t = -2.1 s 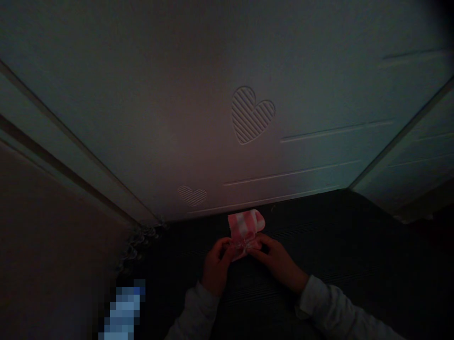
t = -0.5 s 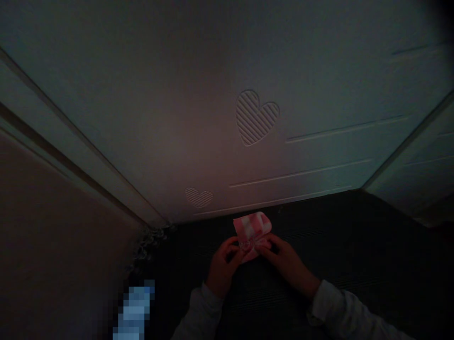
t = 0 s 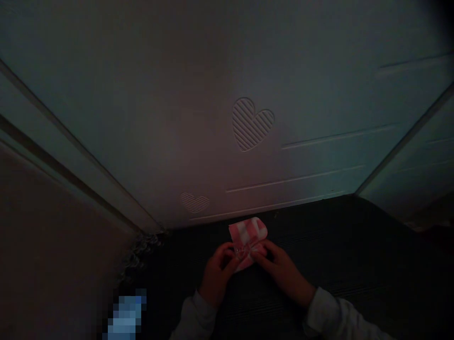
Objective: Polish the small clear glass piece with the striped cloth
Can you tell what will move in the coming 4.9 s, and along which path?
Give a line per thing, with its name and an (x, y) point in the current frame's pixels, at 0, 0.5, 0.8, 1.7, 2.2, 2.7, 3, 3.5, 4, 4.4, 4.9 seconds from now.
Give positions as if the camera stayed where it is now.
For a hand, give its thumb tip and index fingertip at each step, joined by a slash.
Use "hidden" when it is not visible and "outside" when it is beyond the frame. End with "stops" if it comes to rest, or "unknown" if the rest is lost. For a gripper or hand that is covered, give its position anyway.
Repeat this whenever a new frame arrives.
left hand: (240, 256)/(236, 246) (241, 255)/(237, 242) (240, 255)/(236, 245) (243, 257)/(237, 245) (240, 254)/(237, 250) (237, 252)/(237, 256) (238, 253)/(237, 252) stops

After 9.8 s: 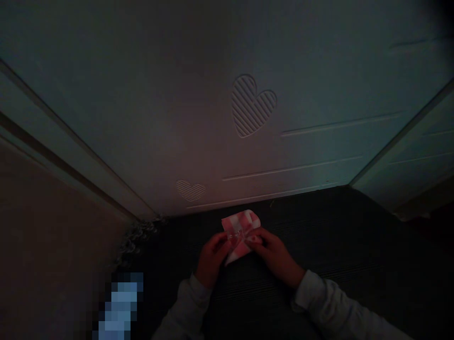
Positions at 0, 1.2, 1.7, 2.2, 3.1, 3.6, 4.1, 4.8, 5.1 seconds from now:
pink and white striped cloth: (240, 234) (240, 235) (238, 239) (239, 242) stops
small clear glass piece: (240, 236) (239, 236) (240, 235) (241, 243) stops
right hand: (247, 241)/(246, 241) (249, 242)/(245, 239) (249, 235)/(246, 229) (244, 241)/(242, 243) stops

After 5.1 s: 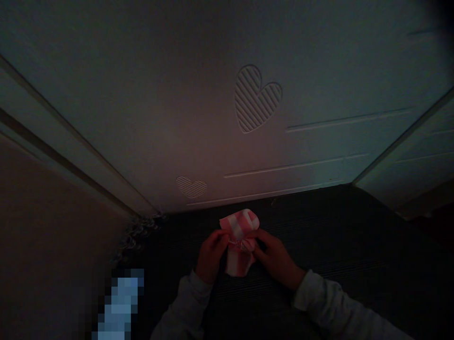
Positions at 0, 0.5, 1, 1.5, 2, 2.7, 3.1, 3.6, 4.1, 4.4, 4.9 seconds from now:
left hand: (230, 235)/(232, 235) (229, 235)/(231, 232) (229, 237)/(232, 230) (227, 236)/(230, 229) (231, 235)/(232, 234) (230, 237)/(232, 230) (229, 236)/(231, 229) (229, 237)/(230, 230) (232, 243)/(232, 232) stops
right hand: (247, 244)/(243, 244) (246, 243)/(241, 242) (246, 243)/(242, 244) (247, 243)/(243, 243) (248, 245)/(243, 244) (247, 243)/(244, 244) (247, 244)/(241, 242) (248, 239)/(240, 235) (251, 234)/(244, 235) (251, 235)/(244, 237) (248, 238)/(240, 239)

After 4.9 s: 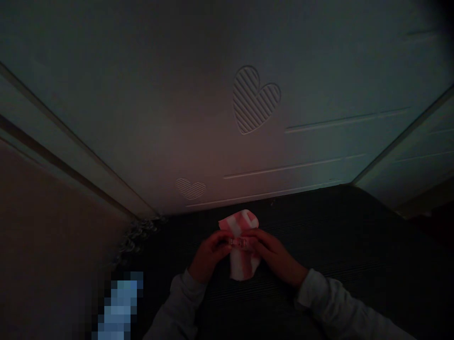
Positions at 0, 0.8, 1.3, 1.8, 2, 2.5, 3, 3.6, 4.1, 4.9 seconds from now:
pink and white striped cloth: (241, 244) (245, 253) (245, 252) (245, 250) (243, 250) (242, 253) (245, 256) stops
left hand: (232, 247)/(232, 238) (236, 252)/(233, 245) (236, 249)/(233, 235) (238, 247)/(231, 227) (236, 246)/(229, 226) (225, 233)/(231, 234) (229, 237)/(230, 235) (231, 247)/(231, 237) (230, 243)/(230, 235) (229, 238)/(231, 234)
right hand: (248, 239)/(240, 240) (249, 240)/(246, 244) (249, 236)/(246, 240) (250, 233)/(246, 234) (247, 238)/(244, 235) (245, 251)/(242, 243) (245, 246)/(241, 241) (247, 238)/(242, 237) (248, 237)/(240, 236) (250, 242)/(242, 241)

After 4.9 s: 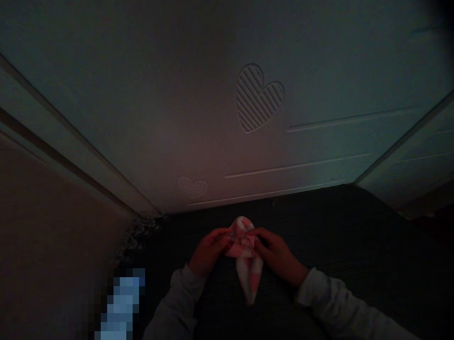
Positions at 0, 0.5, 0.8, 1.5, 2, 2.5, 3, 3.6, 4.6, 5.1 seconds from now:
left hand: (230, 237)/(232, 232) (232, 241)/(233, 232) (232, 241)/(235, 231) (230, 235)/(231, 234) (232, 240)/(232, 233) (233, 246)/(233, 233) (233, 236)/(233, 233) (232, 244)/(233, 231) (232, 242)/(233, 233) (233, 236)/(234, 235)

